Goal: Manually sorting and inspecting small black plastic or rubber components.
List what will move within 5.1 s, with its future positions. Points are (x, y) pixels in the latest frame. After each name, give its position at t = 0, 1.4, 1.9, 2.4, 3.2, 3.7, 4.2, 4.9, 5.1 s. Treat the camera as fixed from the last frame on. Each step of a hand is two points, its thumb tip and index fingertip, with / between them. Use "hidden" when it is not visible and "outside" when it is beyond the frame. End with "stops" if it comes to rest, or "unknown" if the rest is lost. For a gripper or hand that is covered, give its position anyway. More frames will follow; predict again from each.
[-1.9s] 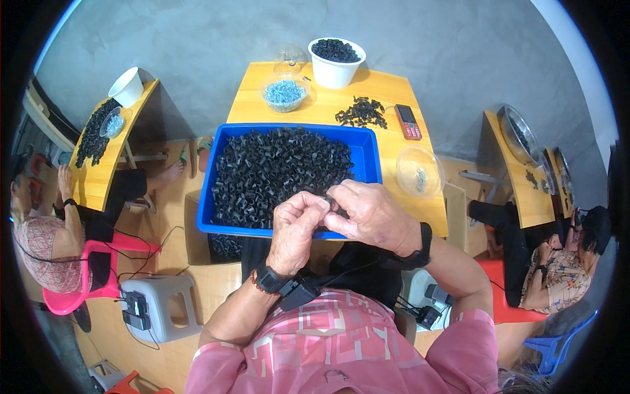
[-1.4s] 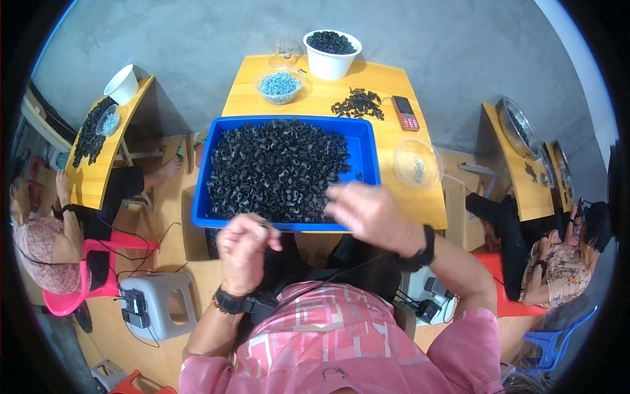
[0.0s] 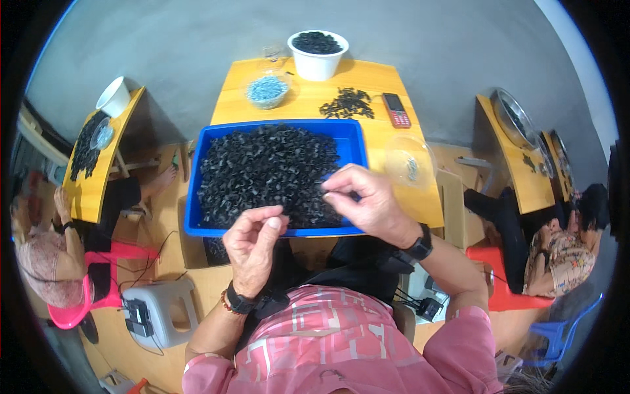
small black plastic clip: (281, 214) (325, 205) stops
left hand: (274, 218)/(274, 209) (326, 209)/(322, 203) stops
right hand: (329, 198)/(327, 189) (395, 166)/(393, 167) (403, 152)/(402, 155) (392, 160)/(394, 158) (402, 158)/(396, 157) (408, 161)/(407, 161) (405, 160)/(401, 159) (396, 171)/(397, 172) (398, 167)/(396, 165)

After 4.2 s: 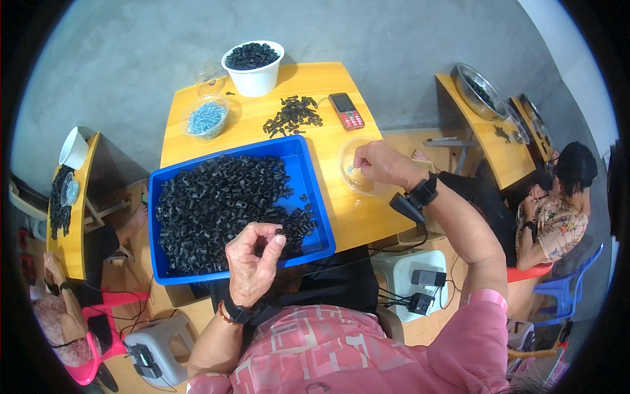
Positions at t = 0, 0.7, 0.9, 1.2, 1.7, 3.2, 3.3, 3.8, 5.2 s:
small black plastic clip: (280, 231) (278, 231) (278, 230) (275, 227) (279, 225) (279, 223) (278, 223) (273, 222) (265, 217)
tiny metal spring: hidden hidden hidden (343, 173) (313, 184) (282, 216) (281, 216) hidden (265, 207)
left hand: (281, 237)/(277, 233) (279, 237)/(276, 231) (280, 236)/(276, 230) (276, 233)/(275, 225) (278, 230)/(277, 222) (279, 228)/(279, 221) (280, 228)/(278, 221) (278, 224)/(276, 220) (266, 222)/(263, 215)
right hand: (362, 164)/(359, 163) (355, 177)/(357, 178) (356, 173)/(354, 171) (349, 175)/(344, 168) (322, 181)/(315, 174) (288, 220)/(282, 213) (288, 221)/(282, 214) (287, 225)/(272, 218) (272, 207)/(267, 200)

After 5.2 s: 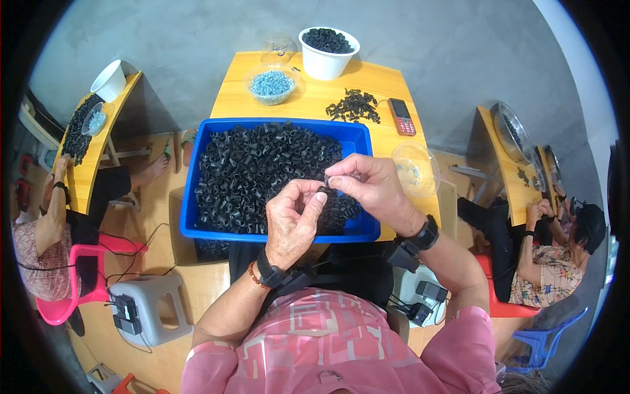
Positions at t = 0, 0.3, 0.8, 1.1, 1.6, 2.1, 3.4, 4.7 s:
small black plastic clip: (323, 190) (322, 188) (323, 191) (323, 191) (322, 190) hidden (310, 189) hidden
left hand: (324, 195)/(322, 187) (323, 194)/(320, 188) (322, 196)/(320, 193) (324, 196)/(323, 190) (321, 193)/(323, 191) (323, 194)/(326, 195) (310, 196)/(308, 193) (156, 234)/(150, 225)
right hand: (334, 182)/(331, 175) (332, 186)/(330, 179) (334, 191)/(330, 184) (334, 195)/(331, 187) (333, 195)/(328, 181) (324, 213)/(335, 198) (357, 177)/(358, 167) (331, 208)/(328, 199)

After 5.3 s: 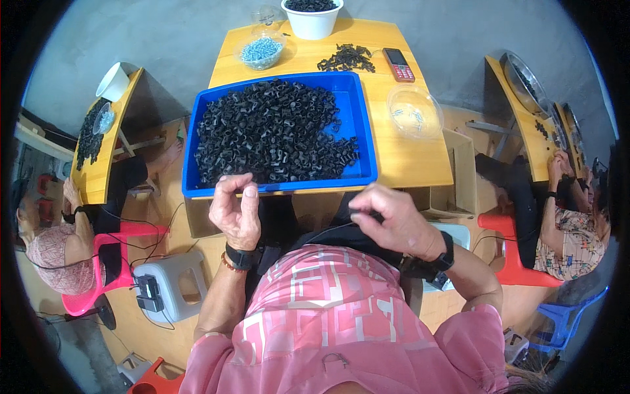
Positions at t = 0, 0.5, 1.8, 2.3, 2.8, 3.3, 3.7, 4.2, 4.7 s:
left hand: (248, 185)/(246, 178) (248, 206)/(246, 201) (247, 228)/(237, 235) (242, 221)/(234, 228) (211, 194)/(216, 196) (203, 191)/(210, 192) (205, 193)/(212, 192) (260, 221)/(257, 213) (284, 268)/(276, 266)
right hand: (359, 217)/(359, 206) (365, 231)/(366, 226) (359, 238)/(358, 232) (347, 226)/(348, 219) (341, 226)/(341, 218) (340, 223)/(339, 215) (342, 221)/(342, 212) (346, 232)/(348, 226) (336, 248)/(339, 242)

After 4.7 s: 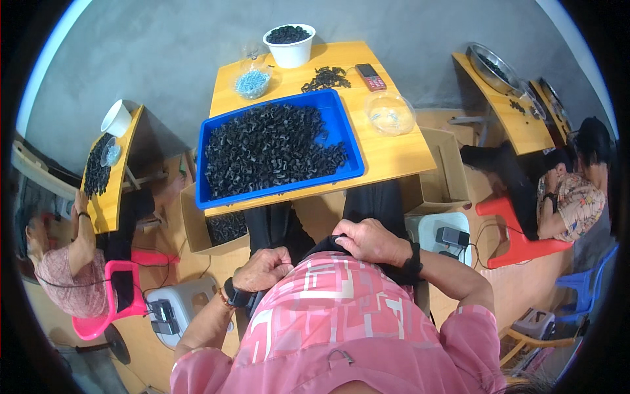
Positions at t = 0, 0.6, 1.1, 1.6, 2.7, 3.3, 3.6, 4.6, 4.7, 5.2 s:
tiny metal spring: hidden hidden hidden hidden hidden hidden hidden (360, 121) (358, 121) (345, 126)
left hand: (294, 268)/(286, 267) (347, 229)/(347, 218) (347, 244)/(357, 231) (353, 244)/(356, 234) (335, 170)/(330, 161) (324, 153)/(321, 151) (323, 159)/(327, 160) (316, 145)/(323, 146) stops
right hand: (338, 240)/(340, 235) (344, 244)/(344, 236) (342, 246)/(341, 239) (341, 255)/(341, 250) (343, 164)/(341, 155) (393, 107)/(393, 106) (395, 129)/(395, 129) (364, 121)/(358, 116) (363, 121)/(357, 116) (356, 124)/(352, 119)

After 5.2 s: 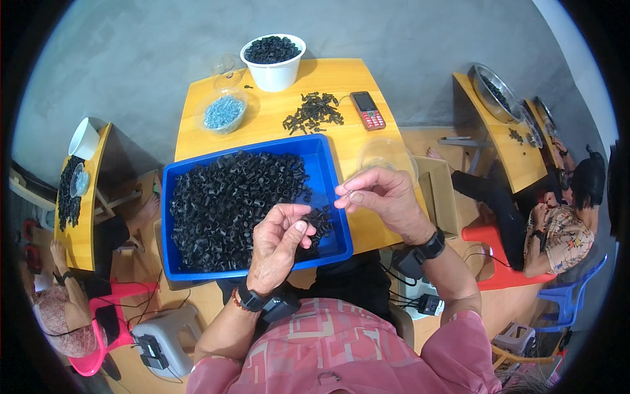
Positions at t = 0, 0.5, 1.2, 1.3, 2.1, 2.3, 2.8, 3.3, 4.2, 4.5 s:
small black plastic clip: hidden (311, 216) (310, 217) (310, 218) (310, 218) (309, 218) (308, 218) (291, 209) (284, 211) (289, 209)
tiny metal spring: (339, 197) (322, 206) (315, 210) (315, 211) (312, 212) hidden hidden hidden hidden hidden
left hand: (306, 221)/(308, 210) (308, 221)/(307, 214) (308, 222)/(308, 213) (308, 222)/(308, 213) (309, 222)/(308, 215) (308, 223)/(308, 216) (307, 221)/(308, 217) (290, 211)/(290, 206) stops
right hand: (353, 195)/(348, 188) (332, 208)/(327, 199) (323, 212)/(319, 205) (322, 213)/(318, 206) (319, 216)/(317, 209) (318, 218)/(318, 213) (320, 218)/(313, 211) (331, 202)/(328, 195) (326, 239)/(323, 232) (326, 209)/(320, 204)

